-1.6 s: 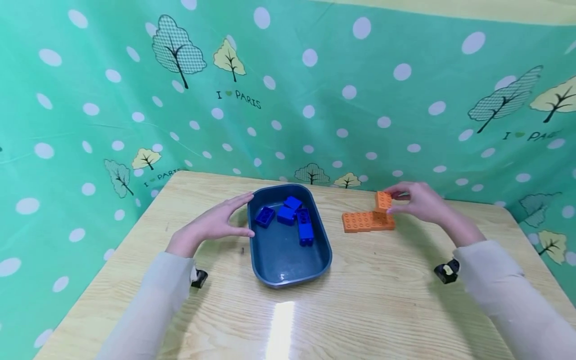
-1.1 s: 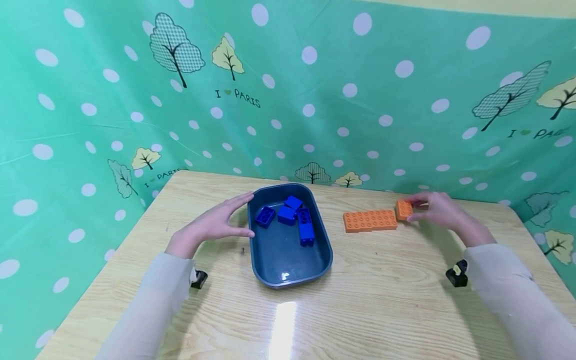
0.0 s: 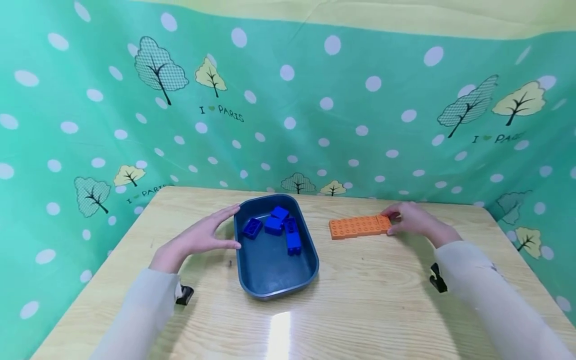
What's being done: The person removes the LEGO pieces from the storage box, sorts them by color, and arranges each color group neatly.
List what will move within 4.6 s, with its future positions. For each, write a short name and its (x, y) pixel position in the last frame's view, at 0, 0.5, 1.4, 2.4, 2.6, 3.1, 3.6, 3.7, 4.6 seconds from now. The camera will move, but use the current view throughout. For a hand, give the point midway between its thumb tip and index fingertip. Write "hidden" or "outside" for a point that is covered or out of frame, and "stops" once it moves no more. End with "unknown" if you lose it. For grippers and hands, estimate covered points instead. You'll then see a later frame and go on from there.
right hand: (381, 227) (381, 227) (377, 227) (300, 210) (276, 218) (248, 233) (248, 242) (248, 239) (248, 233)

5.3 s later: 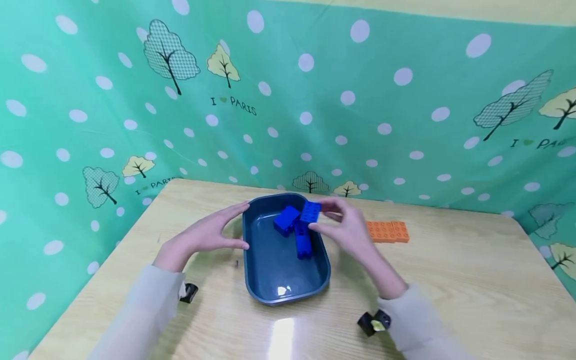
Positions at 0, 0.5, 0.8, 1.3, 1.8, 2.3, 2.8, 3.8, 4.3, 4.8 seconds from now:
blue LEGO brick: (311, 212) (357, 253) (357, 254) (354, 255) stops
blue LEGO brick: (304, 247) (304, 247) (304, 247) (304, 247) (304, 247) (304, 247) (304, 247) (284, 240) (273, 243) (266, 254)
right hand: (311, 216) (359, 255) (359, 255) (355, 256) (354, 254) (342, 239) (300, 239) (282, 240) (274, 241) (261, 256)

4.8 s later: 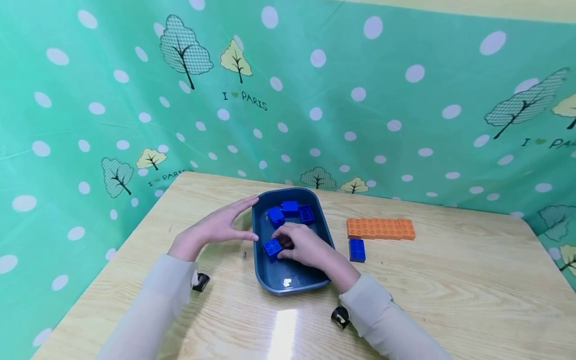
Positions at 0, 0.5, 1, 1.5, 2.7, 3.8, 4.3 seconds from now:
blue LEGO brick: (274, 247) (290, 235) (349, 224) (378, 237) (372, 250) stops
right hand: (269, 249) (289, 235) (350, 226) (380, 240) (376, 243) (285, 231) (264, 230)

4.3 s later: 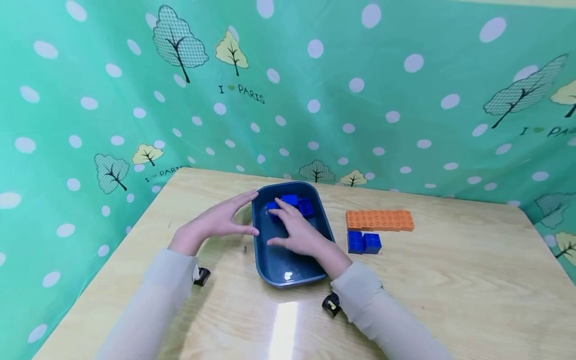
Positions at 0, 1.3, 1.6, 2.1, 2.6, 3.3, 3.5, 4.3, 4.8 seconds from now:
blue LEGO brick: (272, 208) (271, 239) (270, 241) (291, 223) (357, 208) (392, 233) (389, 238) (386, 241) (386, 243)
right hand: (264, 225) (269, 232) (264, 243) (285, 225) (356, 208) (390, 235) (386, 240) (383, 239) (377, 226)

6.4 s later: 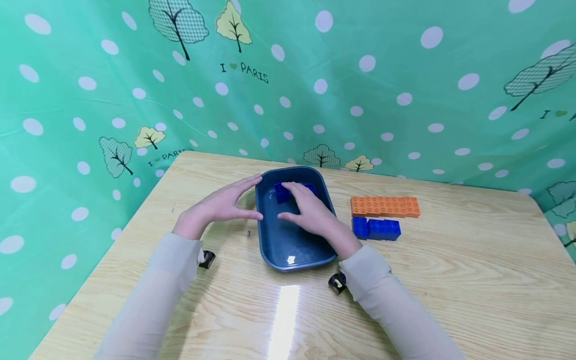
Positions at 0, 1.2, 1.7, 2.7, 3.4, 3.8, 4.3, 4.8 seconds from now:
blue LEGO brick: (282, 192) (274, 222) (282, 207) (415, 224) (408, 232) stops
right hand: (276, 199) (272, 221) (278, 204) (418, 226) (411, 227) (400, 206) (342, 197) (294, 191)

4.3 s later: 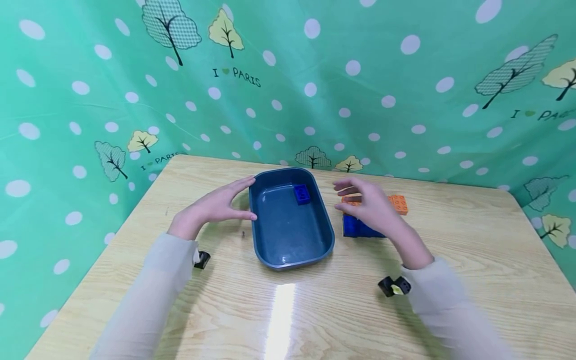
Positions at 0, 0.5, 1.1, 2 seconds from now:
blue LEGO brick: (301, 194) (301, 194) (276, 199) (267, 224)
right hand: (332, 195) (286, 190) (272, 209) (260, 226)

